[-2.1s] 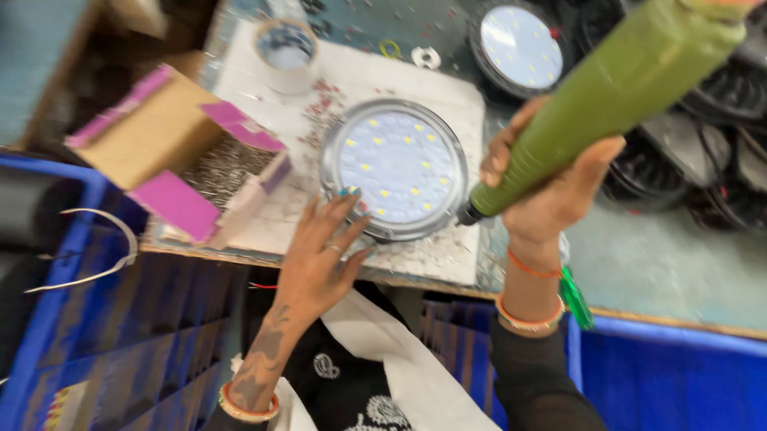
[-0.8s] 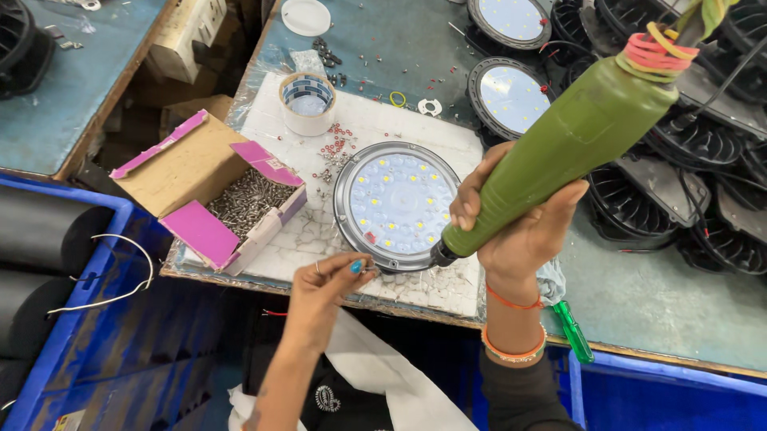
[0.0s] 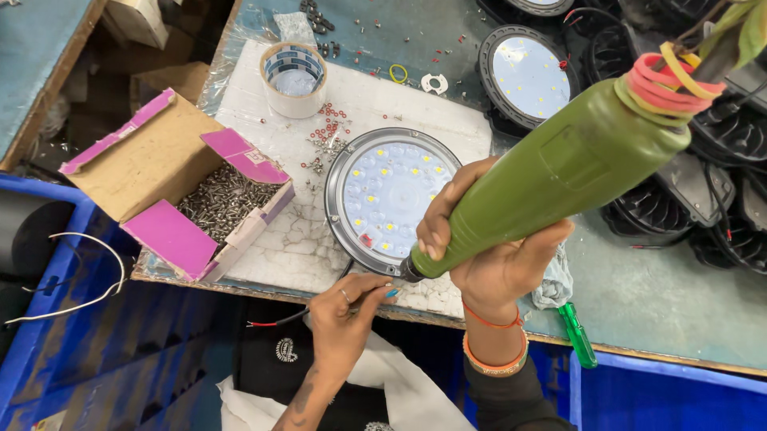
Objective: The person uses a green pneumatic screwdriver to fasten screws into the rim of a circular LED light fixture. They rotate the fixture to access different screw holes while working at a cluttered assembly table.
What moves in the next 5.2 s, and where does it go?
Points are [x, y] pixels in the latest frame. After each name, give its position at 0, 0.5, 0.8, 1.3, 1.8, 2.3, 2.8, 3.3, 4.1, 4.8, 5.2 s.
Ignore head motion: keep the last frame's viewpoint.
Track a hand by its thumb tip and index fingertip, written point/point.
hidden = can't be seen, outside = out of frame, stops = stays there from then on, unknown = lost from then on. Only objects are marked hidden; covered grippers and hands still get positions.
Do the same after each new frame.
green pneumatic screwdriver: [551, 174] [545, 180] [549, 180] [531, 182] [543, 182] [548, 185] [529, 187] [516, 190] [513, 210] [514, 207] [515, 219]
left hand: [384, 289]/[385, 280] [394, 289]/[386, 280] [393, 290]/[387, 281] [388, 276]/[392, 266] [391, 277]/[394, 263] [396, 278]/[395, 268] [390, 293]/[395, 272] [387, 288]/[386, 267] [390, 282]/[387, 264] [394, 266]/[399, 216] [411, 283]/[396, 216]
right hand: [583, 235]/[458, 200] [577, 247]/[454, 205] [584, 246]/[456, 208] [561, 242]/[457, 195] [574, 244]/[470, 192] [579, 246]/[471, 198] [558, 244]/[457, 199] [543, 248]/[451, 196] [531, 270]/[451, 207] [549, 261]/[456, 204] [551, 273]/[452, 215]

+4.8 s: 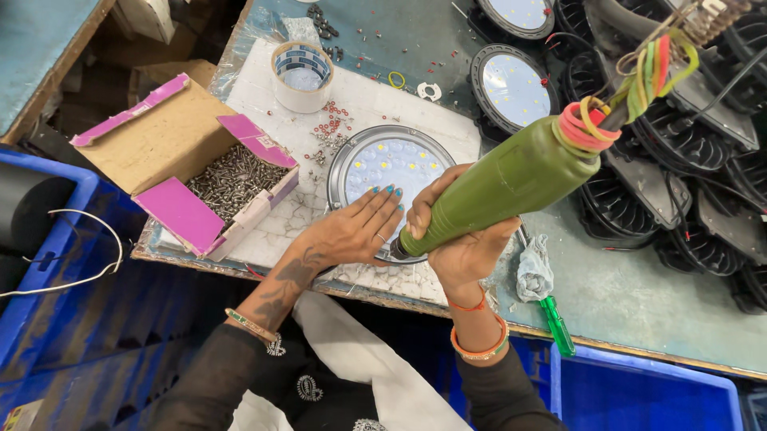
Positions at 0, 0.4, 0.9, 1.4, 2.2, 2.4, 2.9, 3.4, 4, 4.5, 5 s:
green pneumatic screwdriver: [497, 187] [499, 197] [487, 197] [487, 222] [581, 191] [575, 191] [615, 188] [609, 173] [602, 160] [532, 157] [581, 173]
round LED light fixture with silver rim: [392, 192] [393, 190] [392, 197] [393, 203] [404, 218] stops
small metal screw: hidden hidden hidden hidden hidden hidden [362, 233] [420, 256] [422, 254] [428, 262] [434, 272]
left hand: [385, 254]/[393, 206] [401, 269]/[389, 206] [401, 273]/[392, 211] [402, 278]/[392, 216] [253, 177]/[250, 162] [256, 178]/[253, 162] [350, 231]/[357, 219] [409, 257]/[417, 256] [410, 260]/[417, 250] [404, 284]/[402, 271] [432, 276]/[434, 265]
right hand: [526, 229]/[447, 186] [528, 239]/[444, 197] [516, 238]/[438, 199] [497, 238]/[444, 210] [626, 226]/[535, 189] [617, 227]/[525, 193] [667, 238]/[532, 202] [655, 225]/[526, 188] [638, 206]/[517, 170] [573, 246]/[486, 198] [615, 241]/[516, 184]

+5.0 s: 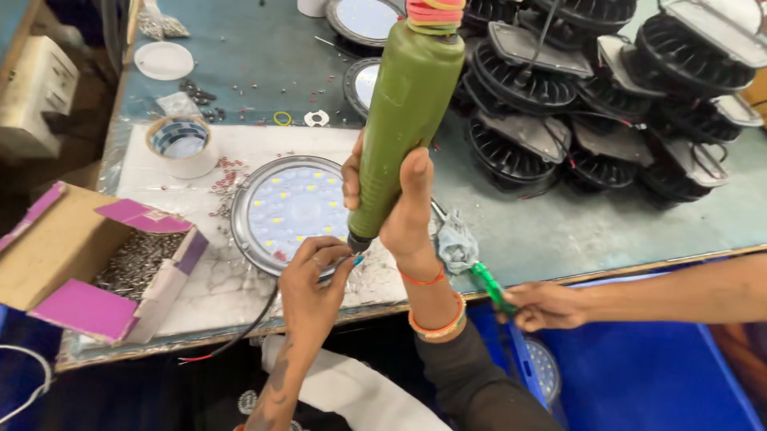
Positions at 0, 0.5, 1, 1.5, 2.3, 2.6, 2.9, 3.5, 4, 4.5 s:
green pneumatic screwdriver: [401, 120] [415, 133] [413, 136] [404, 143] [412, 141] [426, 137] [465, 97] [482, 112] [481, 115] [477, 102]
round LED light fixture with silver rim: [296, 215] [296, 215] [309, 206] [307, 205] [308, 216] [306, 214] [307, 216] [302, 215] [300, 221] [300, 221]
left hand: [356, 258]/[352, 248] [372, 265]/[368, 237] [376, 261]/[370, 228] [371, 248]/[366, 226] [359, 246]/[350, 214] [362, 244]/[348, 209] [351, 255]/[350, 218] [348, 265]/[349, 233] [384, 226]/[379, 223] [318, 217]/[319, 211]
right hand: [437, 164]/[368, 149] [436, 160]/[384, 147] [430, 163]/[384, 151] [418, 166]/[375, 158] [426, 163]/[373, 166] [442, 164]/[386, 159] [489, 137]/[415, 139] [506, 139]/[440, 134] [506, 141]/[446, 131] [504, 132]/[434, 134]

